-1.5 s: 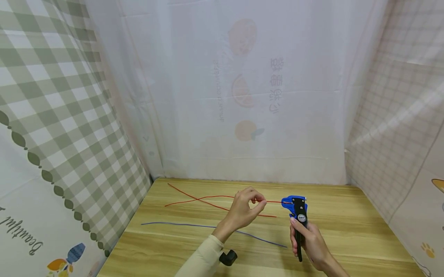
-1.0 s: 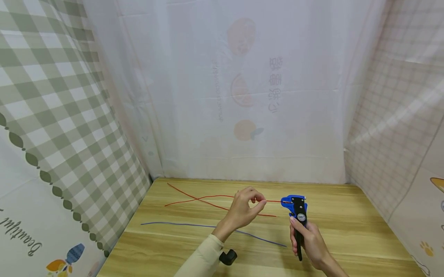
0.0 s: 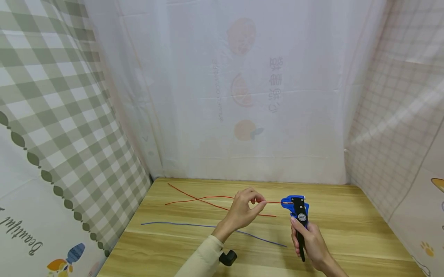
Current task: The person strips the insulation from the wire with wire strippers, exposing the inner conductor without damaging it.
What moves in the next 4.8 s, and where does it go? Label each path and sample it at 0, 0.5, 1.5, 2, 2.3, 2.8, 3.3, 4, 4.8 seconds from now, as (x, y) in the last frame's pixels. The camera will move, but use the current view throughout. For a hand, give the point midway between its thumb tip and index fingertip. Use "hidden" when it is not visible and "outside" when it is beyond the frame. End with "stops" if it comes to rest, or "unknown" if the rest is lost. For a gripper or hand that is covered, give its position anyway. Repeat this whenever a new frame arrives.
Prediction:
blue and black wire stripper: (300, 217) (301, 217) (302, 218) (303, 218) (307, 219) (309, 218) (313, 217) stops
red wire: (225, 196) (225, 197) (225, 197) (225, 197) (223, 198) (223, 198) (224, 201) (219, 209) (216, 211)
left hand: (271, 206) (271, 205) (271, 206) (270, 206) (269, 205) (269, 207) (270, 211) (270, 219) (267, 225)
right hand: (298, 229) (298, 229) (298, 229) (300, 230) (303, 231) (306, 230) (309, 227) stops

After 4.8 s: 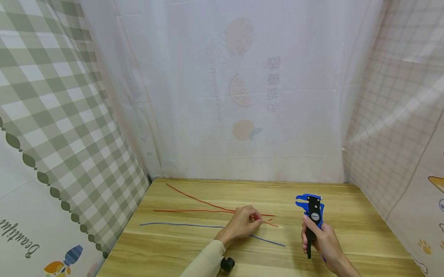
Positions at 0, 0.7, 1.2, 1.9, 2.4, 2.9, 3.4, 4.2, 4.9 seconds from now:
left hand: (266, 224) (264, 225) (265, 226) (265, 225) (266, 227) (268, 234) (272, 245) (271, 249) (271, 241)

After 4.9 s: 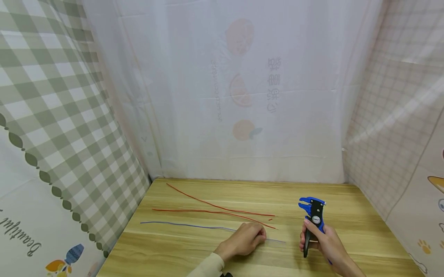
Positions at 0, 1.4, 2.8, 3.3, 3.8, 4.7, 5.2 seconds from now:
blue and black wire stripper: (315, 220) (311, 221) (303, 225) (301, 227) stops
blue wire: (213, 228) (214, 222) (215, 217) stops
left hand: (271, 240) (270, 222) (269, 217) (270, 218) stops
right hand: (310, 227) (306, 231) (301, 239) stops

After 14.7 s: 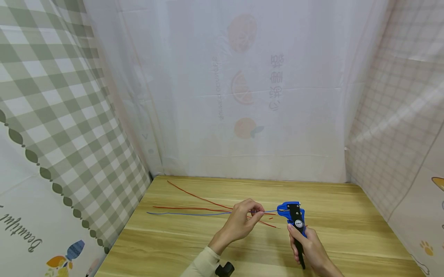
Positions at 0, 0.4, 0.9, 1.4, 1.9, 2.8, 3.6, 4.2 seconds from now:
blue and black wire stripper: (298, 223) (298, 223) (297, 223) (297, 223) (297, 223) (308, 222) (315, 221) (321, 219)
blue wire: (216, 214) (217, 214) (216, 214) (216, 214) (216, 214) (214, 217) (213, 224) (212, 226)
left hand: (269, 215) (269, 215) (269, 215) (268, 216) (268, 216) (266, 218) (268, 228) (268, 233)
right hand: (295, 236) (295, 236) (295, 236) (295, 236) (295, 237) (304, 233) (310, 228) (314, 226)

